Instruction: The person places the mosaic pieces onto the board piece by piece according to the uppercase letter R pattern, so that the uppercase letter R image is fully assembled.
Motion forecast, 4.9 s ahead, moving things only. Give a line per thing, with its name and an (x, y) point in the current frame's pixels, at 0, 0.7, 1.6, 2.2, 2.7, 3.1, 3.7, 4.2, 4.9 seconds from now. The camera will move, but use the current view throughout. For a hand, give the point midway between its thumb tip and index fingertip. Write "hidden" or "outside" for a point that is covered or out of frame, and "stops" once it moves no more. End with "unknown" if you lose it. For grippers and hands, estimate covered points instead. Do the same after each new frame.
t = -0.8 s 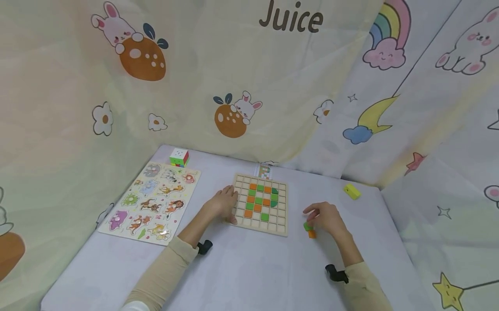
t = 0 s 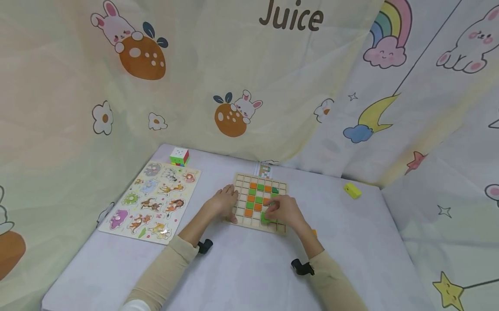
green square mosaic tile: (265, 221) (248, 220) stops
orange square mosaic tile: (314, 232) (314, 232) (314, 232) (314, 232) (314, 232) (313, 232) (301, 224) (283, 221) hidden
right hand: (266, 212) (252, 216) (261, 214) (288, 214) (308, 228) (314, 233) (304, 221) (285, 216) unknown

